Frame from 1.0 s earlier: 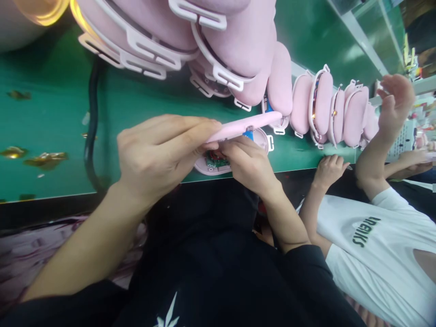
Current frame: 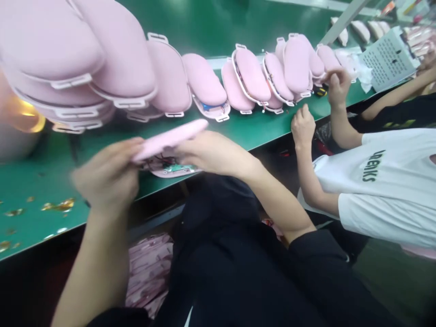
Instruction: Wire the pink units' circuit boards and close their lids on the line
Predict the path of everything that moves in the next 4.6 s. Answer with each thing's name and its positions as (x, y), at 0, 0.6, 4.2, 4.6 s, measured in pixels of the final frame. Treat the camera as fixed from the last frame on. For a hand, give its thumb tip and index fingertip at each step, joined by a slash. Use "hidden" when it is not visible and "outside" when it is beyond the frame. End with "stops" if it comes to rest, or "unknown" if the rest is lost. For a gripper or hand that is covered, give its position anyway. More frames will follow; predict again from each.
pink padded oval lid: (170, 140) (185, 155) hidden (170, 126)
left hand: (145, 155)/(145, 145) (182, 163)/(169, 142) unknown
right hand: (184, 161)/(181, 165) (187, 173)/(184, 141) unknown

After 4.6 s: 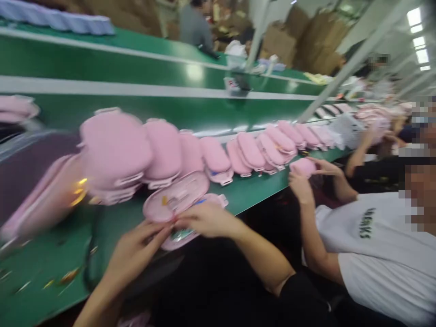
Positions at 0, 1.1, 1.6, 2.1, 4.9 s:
pink padded oval lid: (177, 196) hidden hidden (178, 194) (224, 326)

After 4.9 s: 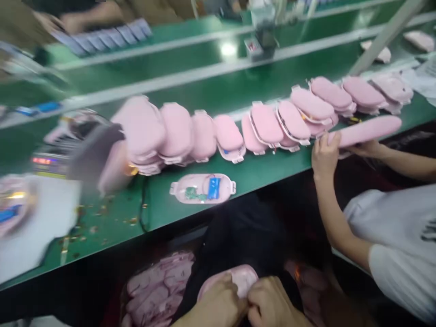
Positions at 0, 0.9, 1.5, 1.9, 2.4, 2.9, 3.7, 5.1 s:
pink padded oval lid: (228, 283) (198, 210) (199, 168) (196, 169) (197, 168) (198, 170) (197, 169) (196, 174)
pink base with circuit board: (203, 188) (203, 188) (194, 191) (189, 193) stops
left hand: (248, 312)/(240, 306) (206, 233)/(214, 233) (188, 203)/(184, 187) (185, 203)/(184, 194) (184, 204)/(182, 193) (184, 206)/(181, 194) (182, 206)/(182, 196) (182, 204)/(179, 192)
right hand: (275, 214)/(285, 231) (214, 240)/(222, 247) (181, 193)/(186, 196) (188, 194)/(189, 197) (189, 195)/(189, 198) (189, 200)/(191, 200) (188, 196)/(188, 200) (195, 199)/(187, 201)

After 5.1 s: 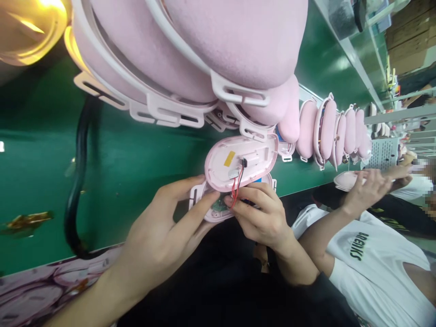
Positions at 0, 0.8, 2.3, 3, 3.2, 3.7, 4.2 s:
pink padded oval lid: (242, 161) (258, 167) (250, 171) (249, 173) (250, 178) (252, 186) (312, 242)
left hand: (209, 207)/(215, 189) (219, 172)/(218, 144) (214, 170)/(229, 167) (215, 174)/(222, 169) (214, 178)/(221, 174) (222, 189)/(228, 185) (285, 230)/(315, 244)
right hand: (233, 203)/(224, 206) (229, 200)/(219, 196) (221, 198)/(215, 196) (219, 200)/(221, 193) (221, 199)/(219, 203) (230, 205)/(228, 201) (268, 227)/(261, 227)

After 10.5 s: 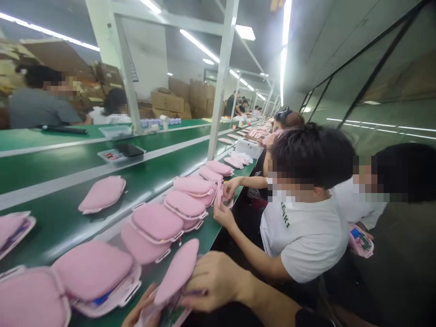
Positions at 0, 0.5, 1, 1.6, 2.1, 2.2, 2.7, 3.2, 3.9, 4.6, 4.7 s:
pink padded oval lid: (177, 271) (201, 248) (200, 234) (194, 238) stops
pink base with circuit board: hidden (186, 279) (202, 247) (195, 252) stops
pink padded oval lid: (102, 193) (102, 193) (102, 193) (102, 193) (108, 177) (82, 186) outside outside outside outside outside
pink base with circuit board: (104, 203) (104, 203) (104, 203) (104, 203) (113, 182) (89, 190) outside outside outside outside outside
right hand: (181, 310)/(190, 295) (208, 268)/(197, 256) (201, 272)/(186, 256) (142, 230)/(131, 231) (91, 191)/(102, 182) (83, 197)/(90, 186) outside outside outside outside outside

